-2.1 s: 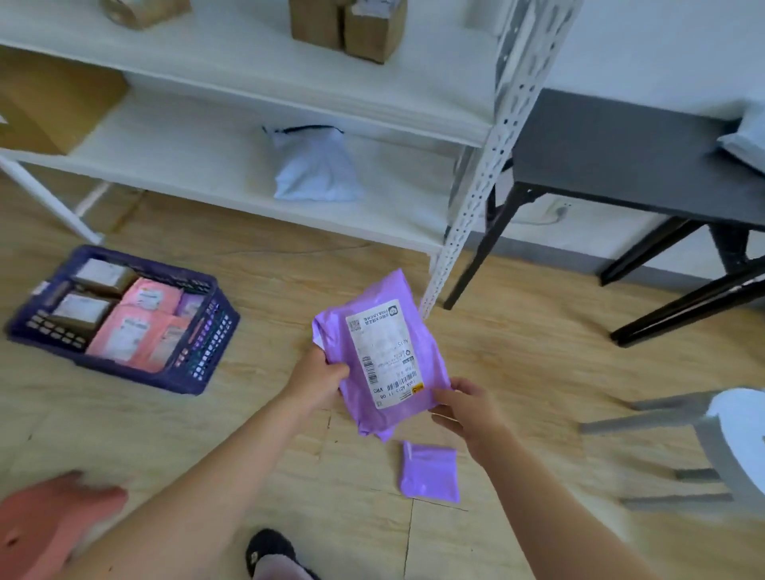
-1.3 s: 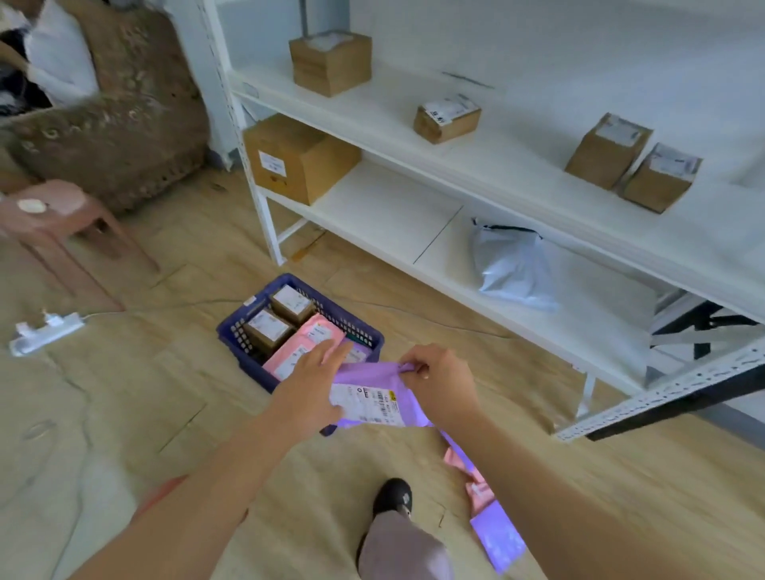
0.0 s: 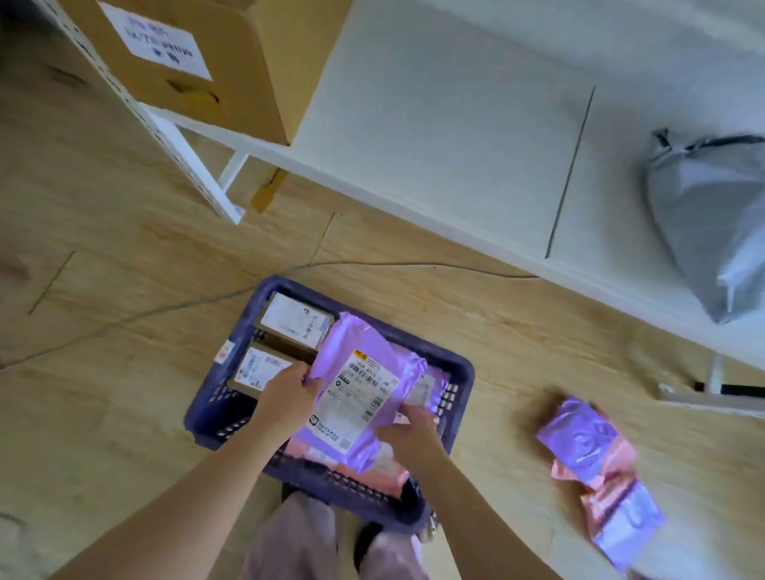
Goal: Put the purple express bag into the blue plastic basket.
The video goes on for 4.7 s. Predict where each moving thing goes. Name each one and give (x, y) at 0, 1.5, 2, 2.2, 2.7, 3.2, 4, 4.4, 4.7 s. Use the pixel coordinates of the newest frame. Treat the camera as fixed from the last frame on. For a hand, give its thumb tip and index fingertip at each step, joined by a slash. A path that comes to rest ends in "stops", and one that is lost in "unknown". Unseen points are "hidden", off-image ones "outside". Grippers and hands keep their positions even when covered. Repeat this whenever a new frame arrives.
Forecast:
purple express bag with white label: (359, 390) (355, 377) (350, 362) stops
left hand: (313, 374)/(305, 391) (350, 389)/(363, 339) (409, 397)/(412, 357) (457, 417)/(466, 372) outside/(626, 515) outside outside outside outside
right hand: (381, 437)/(389, 418) (371, 389)/(381, 350) (453, 415)/(451, 376) (502, 440)/(498, 399) outside outside outside outside outside

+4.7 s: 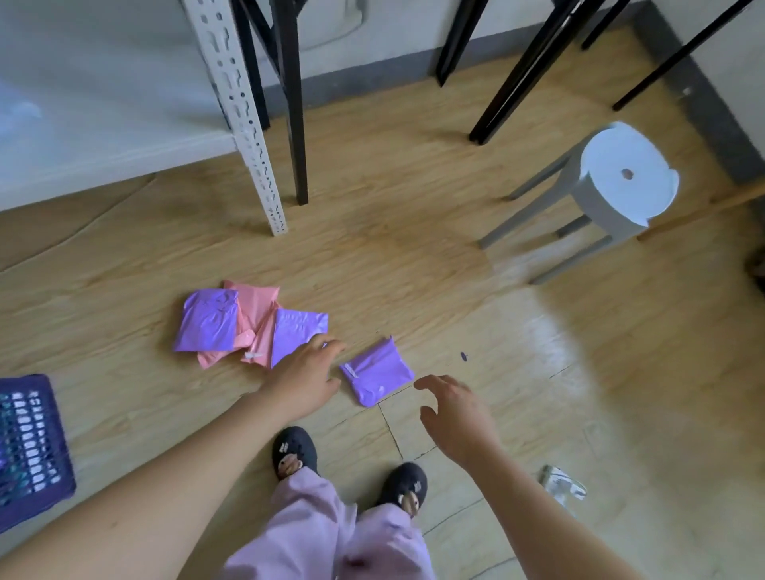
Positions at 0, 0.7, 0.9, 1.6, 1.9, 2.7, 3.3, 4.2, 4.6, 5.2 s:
small purple express bag: (378, 372) (378, 372) (378, 372) (382, 371) (390, 368) (379, 360) (331, 347) (78, 540) outside outside
left hand: (337, 373)/(346, 340) (355, 390)/(341, 374) (356, 387)/(342, 376) (364, 372)/(361, 373) (370, 367)/(369, 369) (358, 354)/(360, 355) (298, 364)/(300, 360) outside outside outside
right hand: (430, 402)/(414, 374) (413, 388)/(398, 380) (407, 393)/(394, 384) (391, 387)/(372, 365) (389, 396)/(370, 371) (399, 382)/(379, 357) (357, 371)/(333, 352) (25, 514)/(56, 516) outside outside

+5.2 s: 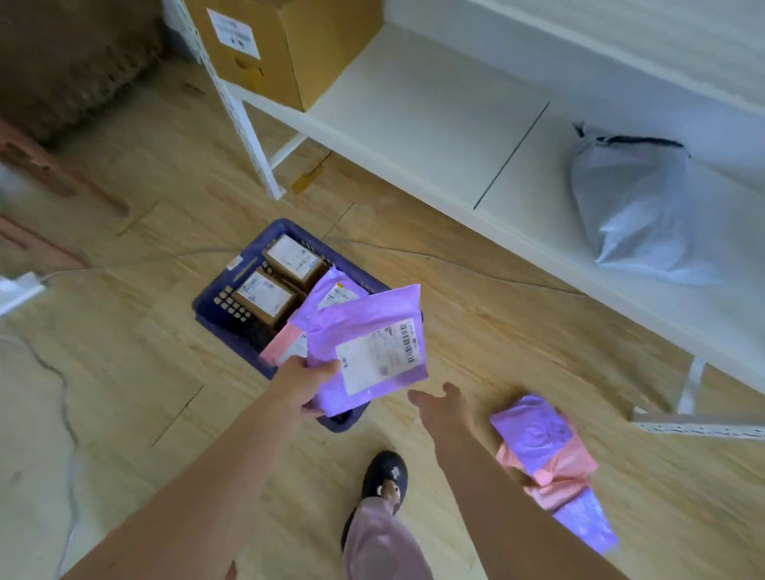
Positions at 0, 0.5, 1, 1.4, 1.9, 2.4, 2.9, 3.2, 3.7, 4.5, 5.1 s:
small purple express bag: (368, 349) (378, 322) (369, 317) (373, 325) (375, 333) stops
left hand: (341, 363)/(329, 368) (351, 339)/(339, 349) (337, 317)/(346, 299) (338, 332)/(361, 311) (324, 317)/(359, 311) (349, 316)/(368, 294) (421, 307)/(440, 285) (460, 344)/(482, 315) (499, 490)/(533, 453) outside (646, 567)/(645, 536)
right hand: (408, 392)/(441, 383) (386, 345)/(387, 340) (382, 331)/(389, 328) (374, 345)/(379, 313) (369, 352)/(373, 317) (374, 322)/(380, 300) (455, 315)/(464, 296) (513, 378)/(526, 357) outside/(585, 544) outside outside

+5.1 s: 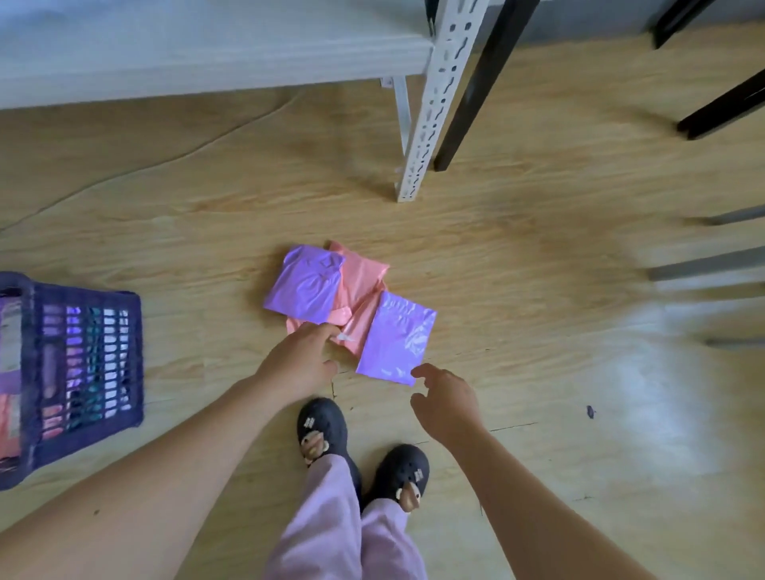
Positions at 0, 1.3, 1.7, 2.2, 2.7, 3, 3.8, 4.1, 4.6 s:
flat purple express bag: (397, 337) (398, 332) (351, 335) (285, 316) (279, 321) (257, 311) (244, 301) (234, 297) (191, 328)
wrinkled purple express bag: (305, 283) (305, 283) (305, 283) (305, 283) (305, 283) (305, 283) (267, 274) (270, 280) (221, 300)
left hand: (335, 360)/(338, 325) (335, 347)/(335, 330) (342, 331)/(327, 339) (264, 318)/(262, 317) (258, 322)/(255, 319) (239, 317)/(238, 317) (230, 313)/(228, 305) (216, 313)/(218, 309) (122, 344)/(90, 286)
right hand: (420, 393)/(411, 364) (393, 334)/(396, 325) (379, 336)/(368, 320) (331, 314)/(328, 301) (314, 296)/(310, 295) (302, 287)/(295, 285) (266, 289)/(264, 288) (265, 285)/(263, 291) (184, 314)/(174, 284)

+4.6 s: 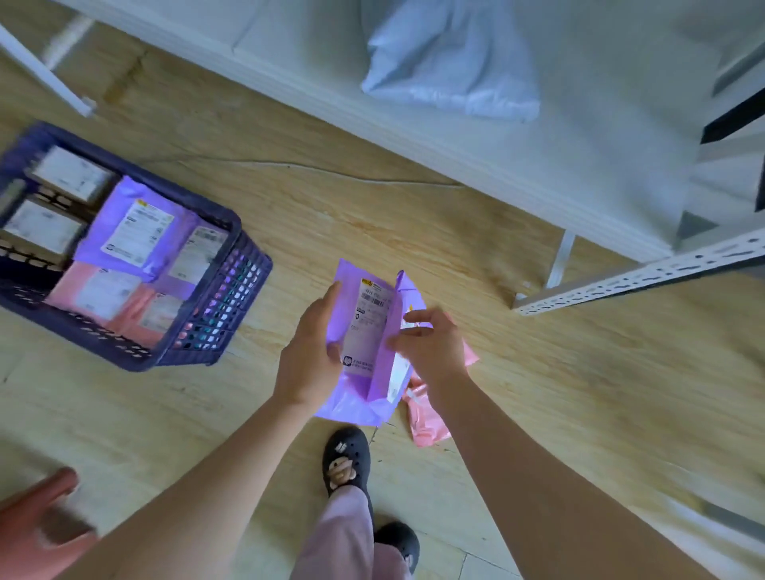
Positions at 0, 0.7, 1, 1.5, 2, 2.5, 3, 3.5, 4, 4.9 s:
flat purple express bag: (360, 344) hidden hidden hidden hidden outside outside (87, 263) (95, 267) (99, 268)
wrinkled purple express bag: (399, 338) hidden hidden hidden hidden outside (35, 201) (135, 273) (149, 284) (134, 300)
right hand: (390, 345)/(401, 321) outside/(337, 568) unknown

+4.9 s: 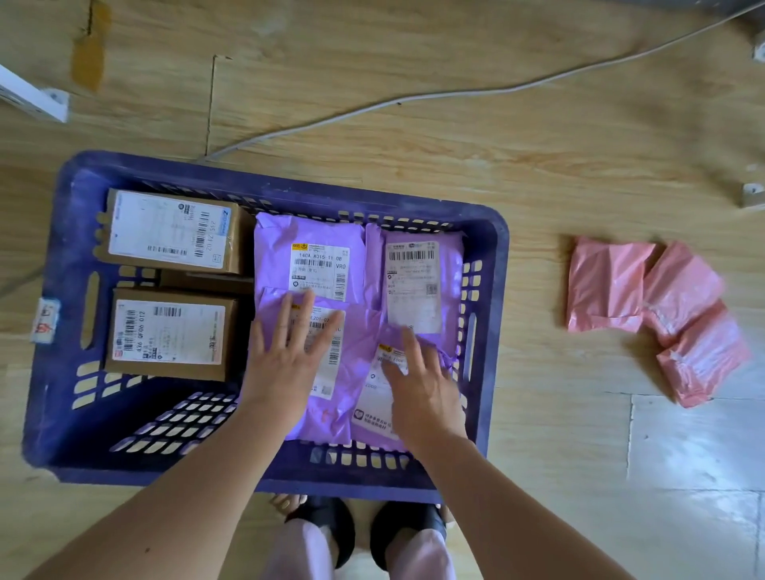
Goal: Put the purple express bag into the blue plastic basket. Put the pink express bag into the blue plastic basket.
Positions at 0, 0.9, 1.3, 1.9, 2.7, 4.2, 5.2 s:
flat purple express bag: (313, 365) (321, 401) (321, 401) (321, 401) (321, 401) hidden hidden
pink express bag: (704, 354) (704, 354) (704, 354) (704, 354) (704, 354) (705, 353) outside
left hand: (294, 369)/(337, 304) (349, 456)/(376, 324) unknown
right hand: (415, 398)/(387, 363) (485, 441)/(442, 378) unknown

